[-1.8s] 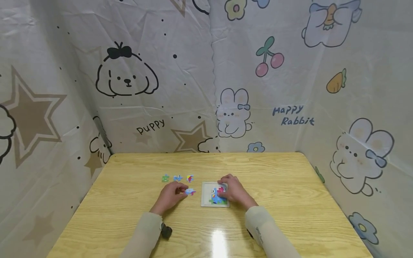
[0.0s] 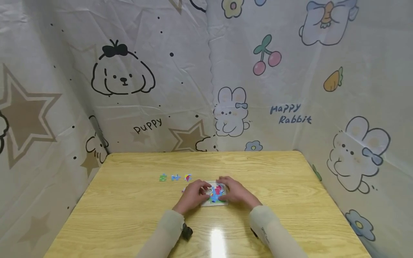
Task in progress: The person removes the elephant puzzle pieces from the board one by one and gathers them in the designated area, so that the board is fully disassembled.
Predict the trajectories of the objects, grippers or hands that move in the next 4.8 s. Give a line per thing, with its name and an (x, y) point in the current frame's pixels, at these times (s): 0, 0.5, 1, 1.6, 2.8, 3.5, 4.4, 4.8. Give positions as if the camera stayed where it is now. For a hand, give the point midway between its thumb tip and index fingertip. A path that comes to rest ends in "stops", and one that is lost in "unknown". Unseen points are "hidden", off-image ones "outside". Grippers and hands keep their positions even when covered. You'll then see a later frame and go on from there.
blue puzzle piece with elephant eye: (214, 191) (214, 191) (214, 191) (214, 190) (212, 191) (192, 189) (173, 189) (174, 189)
left hand: (210, 190) (213, 190) (214, 190) (214, 189) (210, 187) (190, 185) (172, 184) (172, 185)

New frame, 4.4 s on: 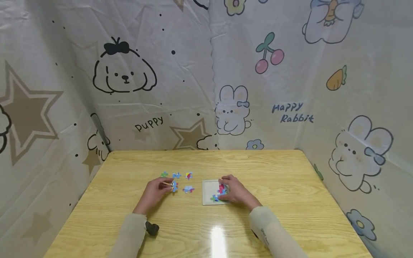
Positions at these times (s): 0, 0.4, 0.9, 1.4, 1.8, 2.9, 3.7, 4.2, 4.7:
left hand: (173, 182) (173, 183) (174, 184) (174, 186) (174, 184) (201, 190) (213, 198) stops

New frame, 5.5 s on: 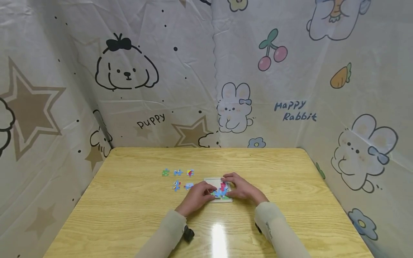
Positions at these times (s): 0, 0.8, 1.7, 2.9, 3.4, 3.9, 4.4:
blue puzzle piece with green tab: (217, 193) (200, 187) (173, 184) (163, 186) stops
left hand: (215, 191) (198, 184) (173, 182) (163, 184) (164, 184) (164, 182) (179, 180)

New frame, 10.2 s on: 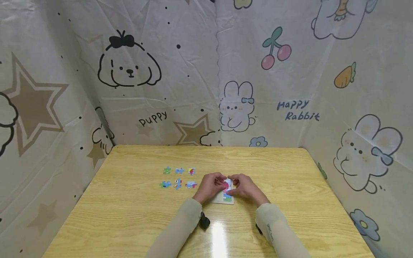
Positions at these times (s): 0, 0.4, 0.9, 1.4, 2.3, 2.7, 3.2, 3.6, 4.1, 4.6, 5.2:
pale blue and pink corner puzzle piece: (228, 183) (228, 183) (226, 182) (222, 181) (204, 187) (196, 193) (191, 196) stops
left hand: (226, 181) (225, 181) (225, 179) (220, 178) (204, 185) (195, 190) (192, 193) stops

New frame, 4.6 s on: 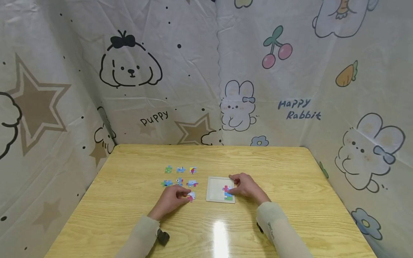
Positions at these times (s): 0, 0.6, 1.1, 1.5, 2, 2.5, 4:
left hand: (191, 194) (191, 193) (204, 189) (219, 187) (224, 187) (226, 187) (220, 188)

